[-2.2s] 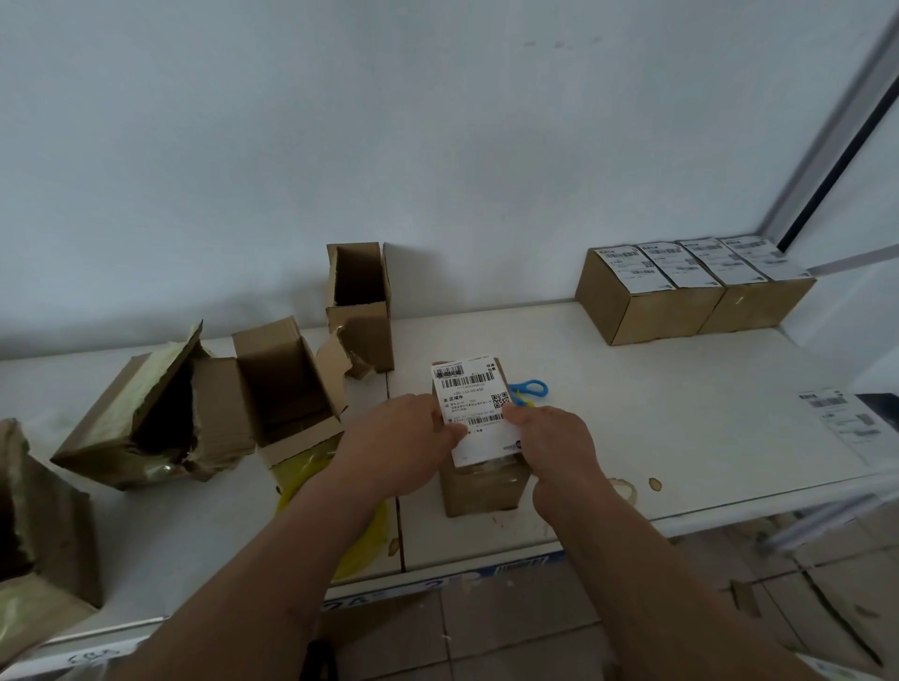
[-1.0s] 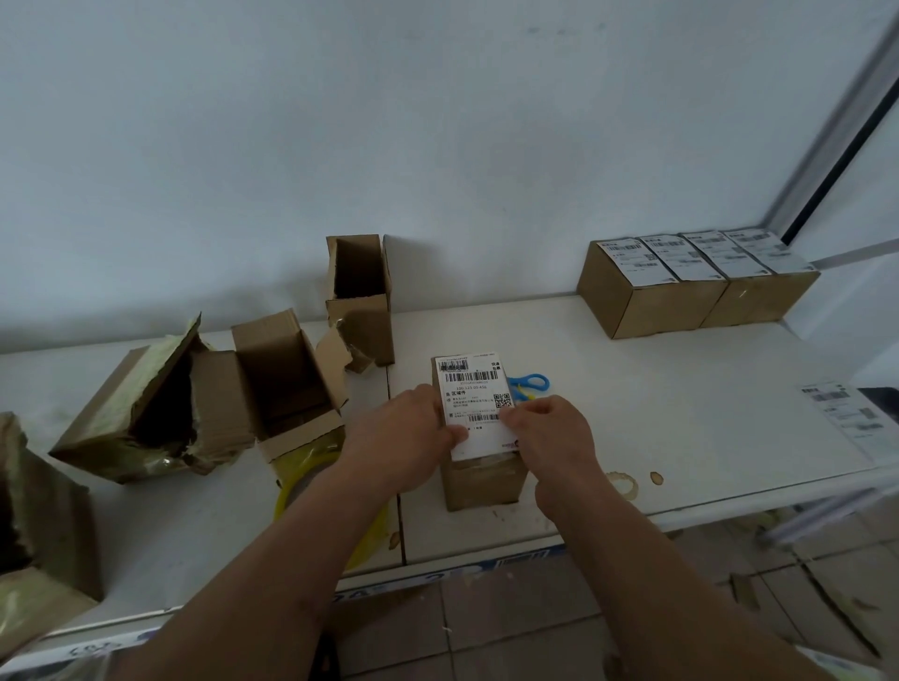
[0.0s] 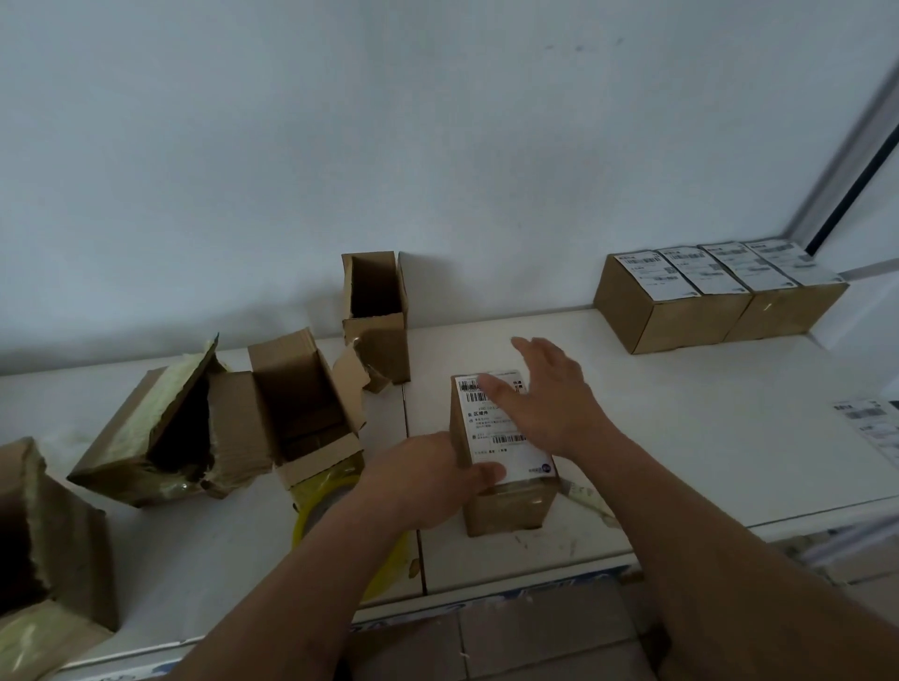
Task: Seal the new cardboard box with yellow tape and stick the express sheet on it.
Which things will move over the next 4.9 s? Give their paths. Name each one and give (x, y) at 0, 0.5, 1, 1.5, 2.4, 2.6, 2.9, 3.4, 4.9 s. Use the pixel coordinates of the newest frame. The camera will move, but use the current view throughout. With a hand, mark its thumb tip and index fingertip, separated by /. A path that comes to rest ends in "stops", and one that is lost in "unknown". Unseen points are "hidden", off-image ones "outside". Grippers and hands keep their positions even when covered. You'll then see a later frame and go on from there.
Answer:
new sealed cardboard box: (503, 461) (503, 461) (501, 461) (501, 457) (508, 463) (507, 461) (500, 460) (496, 451) (611, 306)
white express sheet label: (503, 427) (502, 431) (501, 433) (499, 426) (509, 435) (507, 434) (498, 432) (494, 422) (612, 283)
left hand: (503, 457)/(477, 437) (497, 468)/(476, 466) (497, 466)/(477, 460) (464, 377)/(447, 351) (508, 380)/(498, 376) (511, 370)/(490, 368) (479, 389)/(468, 391) (480, 427)/(480, 419) (605, 334)/(589, 307)
right hand: (482, 373)/(515, 334) (448, 379)/(485, 393) (443, 375)/(482, 400) (500, 439)/(520, 398) (507, 460)/(511, 439) (511, 451)/(512, 476) (516, 443)/(511, 471) (518, 438)/(517, 460) (637, 293)/(633, 317)

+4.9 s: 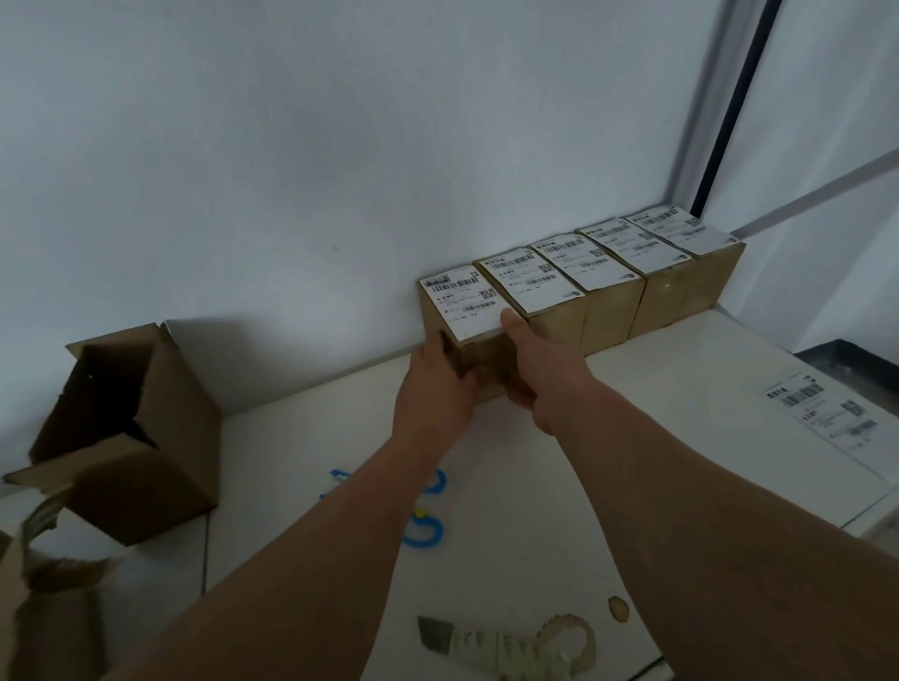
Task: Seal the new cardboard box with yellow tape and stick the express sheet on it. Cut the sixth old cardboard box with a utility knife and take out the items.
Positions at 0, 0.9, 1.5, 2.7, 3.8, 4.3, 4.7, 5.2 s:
left hand: (478, 368)/(456, 335) outside unknown
right hand: (501, 308)/(511, 336) outside/(222, 651) unknown

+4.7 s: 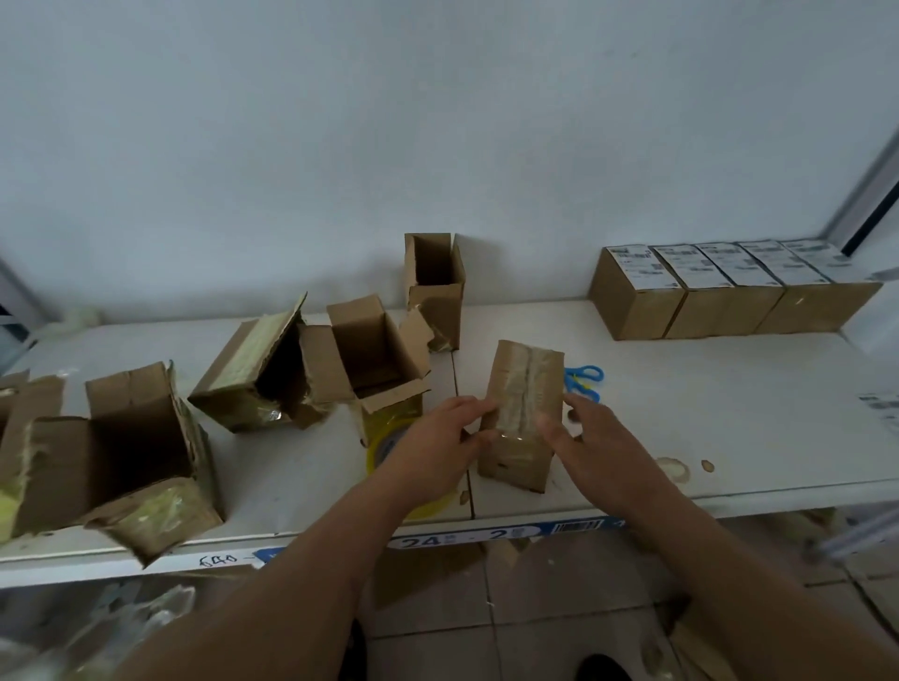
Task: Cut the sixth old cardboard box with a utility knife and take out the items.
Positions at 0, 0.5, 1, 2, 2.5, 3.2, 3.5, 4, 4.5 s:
old taped cardboard box: (521, 414) (522, 414) (523, 413) (528, 414) (535, 406) (535, 404) (534, 405) (537, 408) (542, 401)
left hand: (495, 426)/(498, 397) (493, 419)/(499, 396) (490, 398)/(496, 399) (502, 411)/(509, 398) (508, 412)/(519, 405) (543, 455)/(573, 411) (548, 446)/(573, 404) (544, 449)/(562, 431) (562, 455)/(551, 434)
right hand: (536, 411)/(554, 389) (530, 468)/(518, 418) (519, 469)/(509, 452) (551, 405)/(553, 416) (559, 378)/(549, 378) (557, 394)/(558, 412) (550, 386)/(552, 404) (552, 387)/(556, 405) (562, 383)/(565, 402)

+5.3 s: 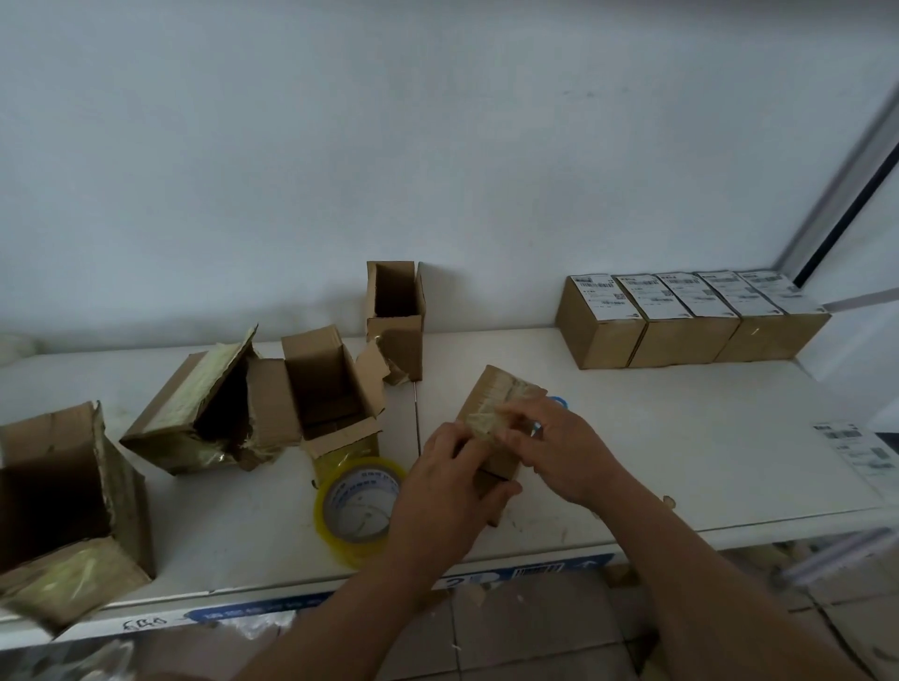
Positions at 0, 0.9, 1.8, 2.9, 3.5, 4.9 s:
old taped cardboard box: (497, 428) (493, 440) (495, 440) (493, 442) (493, 442) (511, 462)
pale utility knife: hidden (575, 484) (520, 477) (498, 478) (499, 474) (619, 423)
left hand: (516, 481)/(492, 449) (504, 499)/(489, 460) (483, 474)/(484, 437) (475, 480)/(479, 442) (478, 476)/(480, 444) (509, 489)/(491, 455)
right hand: (499, 426)/(493, 407) (578, 492)/(580, 480) (517, 474)/(515, 471) (504, 463)/(501, 470) (500, 460)/(498, 472) (592, 416)/(583, 422)

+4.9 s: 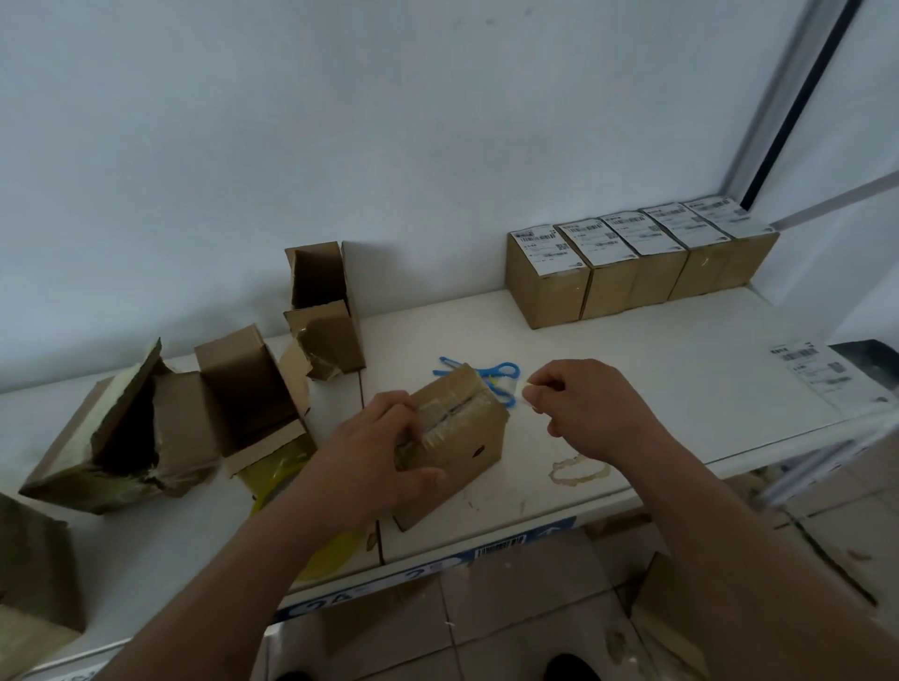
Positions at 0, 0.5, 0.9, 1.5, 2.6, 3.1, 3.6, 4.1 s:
old taped cardboard box: (449, 444) (448, 446) (447, 446) (446, 440) (449, 444) (448, 446) (446, 445) (429, 459)
pale utility knife: (528, 392) (516, 384) (509, 386) (534, 456) (520, 388) (519, 397) (524, 375) (413, 429)
left hand: (448, 473)/(428, 440) (439, 475)/(426, 440) (439, 474)/(427, 443) (444, 460)/(427, 432) (443, 470)/(421, 429) (444, 465)/(421, 429) (443, 481)/(417, 387) (417, 479)/(395, 398)
right hand: (529, 381)/(523, 388) (522, 372)/(517, 383) (518, 379)/(511, 383) (544, 446)/(544, 459) (530, 381)/(521, 393) (529, 392)/(524, 400) (527, 369)/(523, 375) (413, 413)/(407, 419)

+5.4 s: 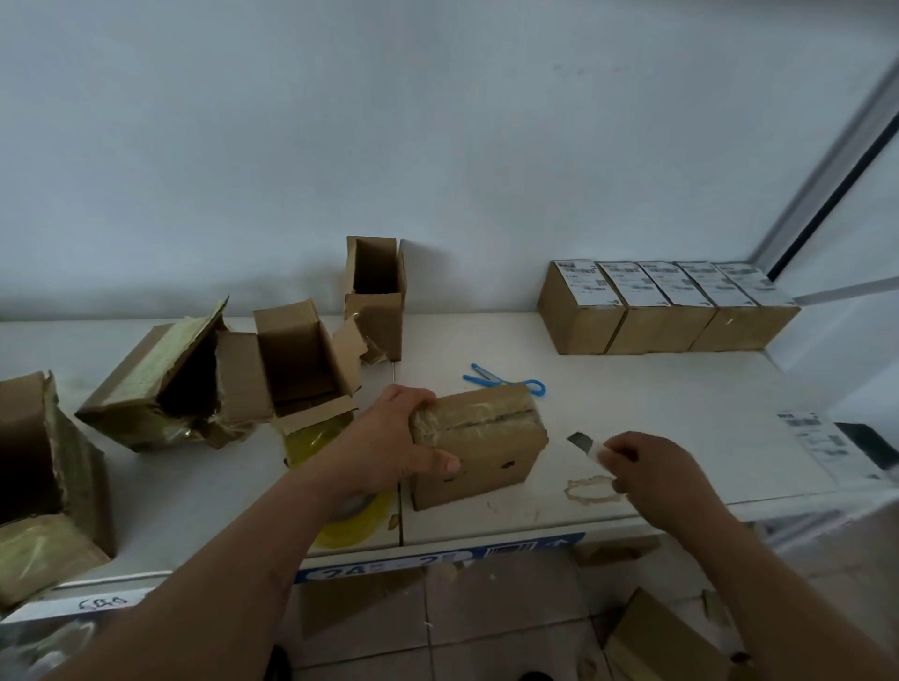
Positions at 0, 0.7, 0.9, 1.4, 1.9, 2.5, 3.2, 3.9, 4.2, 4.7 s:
old taped cardboard box: (476, 447) (485, 444) (481, 443) (472, 440) (480, 452) (497, 454) (494, 451) (501, 448) (496, 442) (491, 439)
pale utility knife: (596, 449) hidden hidden hidden hidden hidden (578, 484) stops
left hand: (461, 464)/(438, 394) (487, 419)/(456, 390) (485, 405)/(452, 401) (427, 388)/(425, 364) (449, 439)/(458, 401) (468, 418)/(466, 410) (449, 431)/(455, 413) (494, 417)/(488, 427) (490, 446)/(482, 444) (481, 493)/(463, 392)
right hand: (605, 449)/(603, 462) (520, 410)/(541, 408) (514, 408)/(539, 404) (515, 401)/(537, 384) (489, 419)/(525, 401) (519, 404)/(533, 412) (578, 389)/(564, 386) (548, 388)/(537, 381) (542, 381)/(537, 375) (510, 391)/(512, 369)

